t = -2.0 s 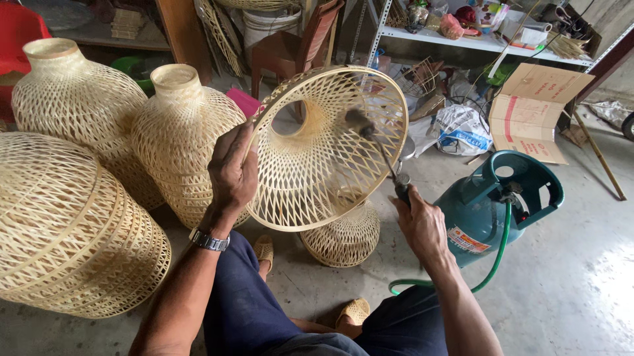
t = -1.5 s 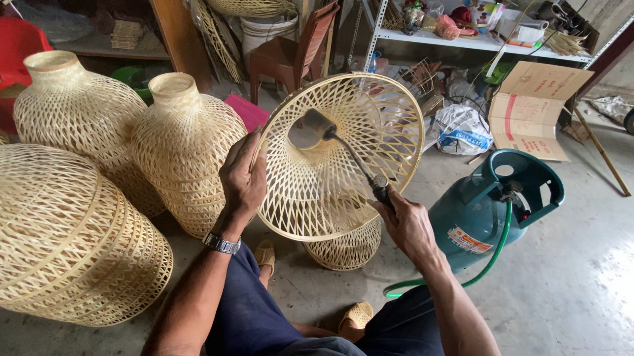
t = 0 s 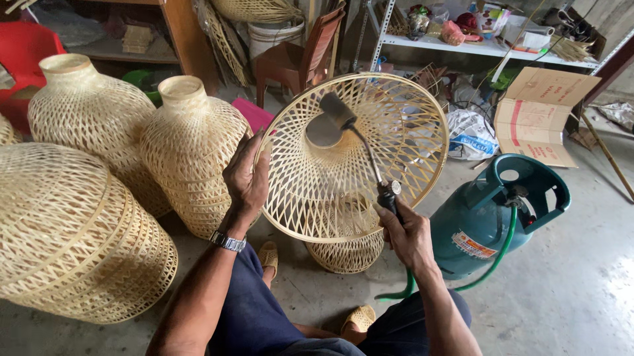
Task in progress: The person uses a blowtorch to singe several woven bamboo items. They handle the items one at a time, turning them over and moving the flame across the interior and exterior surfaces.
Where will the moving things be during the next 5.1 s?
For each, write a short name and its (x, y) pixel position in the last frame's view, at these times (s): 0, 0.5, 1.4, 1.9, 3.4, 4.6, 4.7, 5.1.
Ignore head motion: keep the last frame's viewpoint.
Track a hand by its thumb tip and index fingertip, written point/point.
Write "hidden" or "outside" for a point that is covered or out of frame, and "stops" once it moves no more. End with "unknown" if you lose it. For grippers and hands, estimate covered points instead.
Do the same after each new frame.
woven bamboo lampshade: (349, 156) (346, 138) (339, 124) (328, 117) (341, 144) (353, 165) stops
gas blowtorch with green hose: (369, 153) (337, 199) (330, 200) (365, 214) (379, 200) (358, 171) (362, 173) (350, 176)
left hand: (267, 150)/(262, 133) (256, 144)/(249, 127) (240, 141)/(228, 126) (234, 139)/(226, 121) (263, 154)/(255, 136) (279, 163)/(270, 144) stops
right hand: (380, 209)/(378, 209) (363, 238)/(364, 226) (360, 244)/(364, 223) (387, 254)/(395, 231) (396, 240)/(404, 230) (376, 219)/(386, 202) (378, 220)/(391, 202) (367, 221)/(375, 217)

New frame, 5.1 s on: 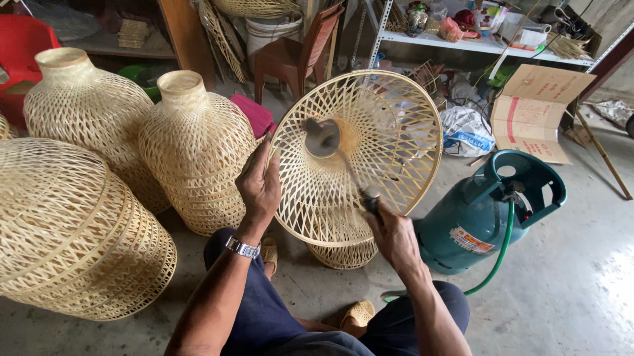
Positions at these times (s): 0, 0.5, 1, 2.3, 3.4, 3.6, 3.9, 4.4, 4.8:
woven bamboo lampshade: (353, 158) (346, 157) (343, 154) (335, 143) (332, 218) (334, 225) (324, 249) (241, 150) outside
gas blowtorch with green hose: (350, 170) (352, 194) (383, 202) (374, 215) (328, 162) (323, 165) (348, 164) (401, 170) (369, 158)
left hand: (278, 156)/(270, 136) (278, 157)/(269, 136) (273, 155)/(266, 135) (260, 147)/(253, 128) (316, 225)/(308, 206) (329, 242)/(321, 221) (280, 228)/(276, 227) (203, 183)/(202, 184) outside
right hand: (366, 215)/(373, 211) (366, 227)/(376, 221) (402, 242)/(402, 237) (398, 259)/(398, 243) (342, 203)/(336, 207) (334, 205)/(334, 217) (364, 209)/(362, 219) (397, 209)/(393, 212) (350, 211)/(353, 217)

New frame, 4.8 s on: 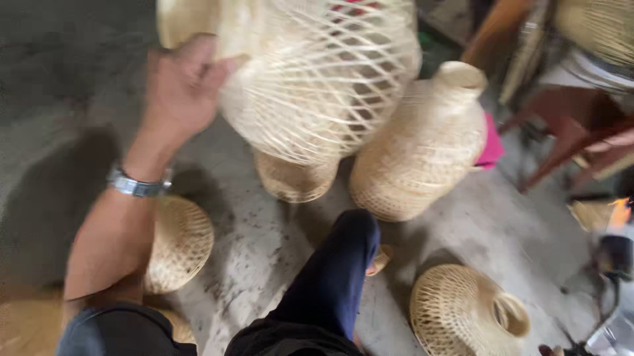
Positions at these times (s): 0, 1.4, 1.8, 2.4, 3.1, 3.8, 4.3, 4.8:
woven bamboo lampshade: (302, 69) (133, 236) (135, 236) (140, 236) hidden hidden hidden hidden
gas blowtorch with green hose: (606, 302) hidden hidden (562, 302) outside (530, 309) (567, 344) (546, 294)
left hand: (236, 59)/(229, 53) (135, 230)/(133, 224) (146, 229)/(137, 215) (254, 189)/(247, 165) (459, 249)/(468, 231) (476, 260)/(475, 248) stops

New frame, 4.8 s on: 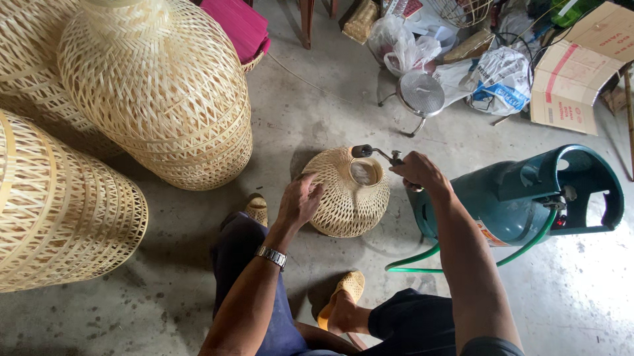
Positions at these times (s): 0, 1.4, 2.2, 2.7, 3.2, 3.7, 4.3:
woven bamboo lampshade: (346, 191) (346, 191) (336, 194) (330, 208) (324, 211) (312, 123) (302, 102)
gas blowtorch with green hose: (384, 156) (402, 197) (442, 159) (440, 154) (434, 157) (411, 183) (374, 257)
left hand: (325, 183)/(316, 171) (323, 186)/(315, 173) (355, 203)/(359, 185) (343, 207)/(339, 208) (332, 206)/(328, 205) (303, 142)/(287, 144) (269, 144)/(271, 139)
right hand: (392, 169)/(404, 179) (417, 213)/(428, 224) (432, 197)/(432, 196) (433, 190)/(434, 189) (431, 195)/(431, 194) (429, 241)/(429, 220) (397, 328)/(408, 295)

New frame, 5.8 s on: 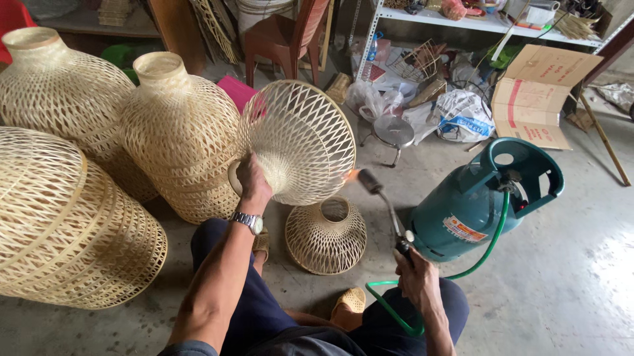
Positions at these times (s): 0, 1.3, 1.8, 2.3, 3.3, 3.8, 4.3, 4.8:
woven bamboo lampshade: (295, 144) (303, 140) (300, 142) (298, 144) (299, 144) (293, 142) (299, 135) (297, 125)
gas blowtorch with green hose: (391, 213) (373, 213) (381, 202) (348, 216) (353, 203) (385, 210) (361, 207) (375, 192)
left hand: (250, 150)/(258, 151) (255, 151)/(263, 149) (260, 155)/(264, 150) (260, 158)/(264, 154) (261, 157)/(267, 152) (263, 156)/(267, 152) (274, 158)/(276, 155) (281, 157)/(284, 148)
right hand: (396, 253)/(395, 259) (386, 255)/(385, 253) (385, 246)/(384, 247) (373, 259)/(374, 247) (363, 249)/(365, 234) (391, 247)/(390, 251) (382, 247)/(381, 248) (386, 238)/(383, 240)

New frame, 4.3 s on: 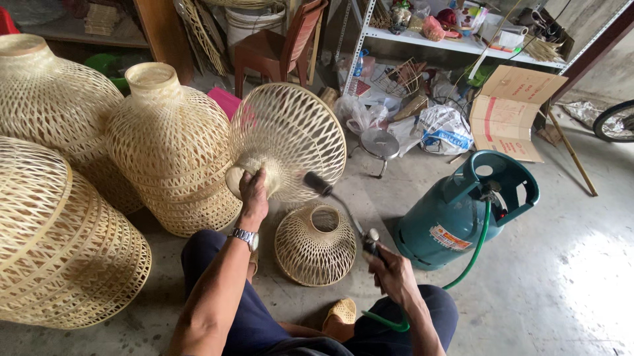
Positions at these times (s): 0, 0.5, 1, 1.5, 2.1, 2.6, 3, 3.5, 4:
woven bamboo lampshade: (286, 144) (285, 134) (292, 129) (285, 120) (285, 131) (288, 132) (289, 134) (296, 162) (282, 185)
gas blowtorch with green hose: (350, 215) (363, 200) (362, 189) (356, 193) (365, 188) (397, 177) (381, 171) (423, 177) (424, 169)
left hand: (262, 167)/(264, 164) (270, 166)/(272, 157) (282, 176)/(278, 173) (276, 176)/(278, 172) (270, 176)/(273, 177) (263, 179)/(270, 178) (263, 185)/(268, 184) (247, 171)/(255, 168) (216, 168)/(218, 163)
right hand: (371, 254)/(370, 255) (374, 244)/(371, 246) (376, 240)/(377, 225) (380, 241)/(381, 227) (389, 230)/(388, 229) (410, 211)/(412, 222) (407, 213)/(406, 206) (454, 217)/(448, 221) (453, 208)/(453, 224)

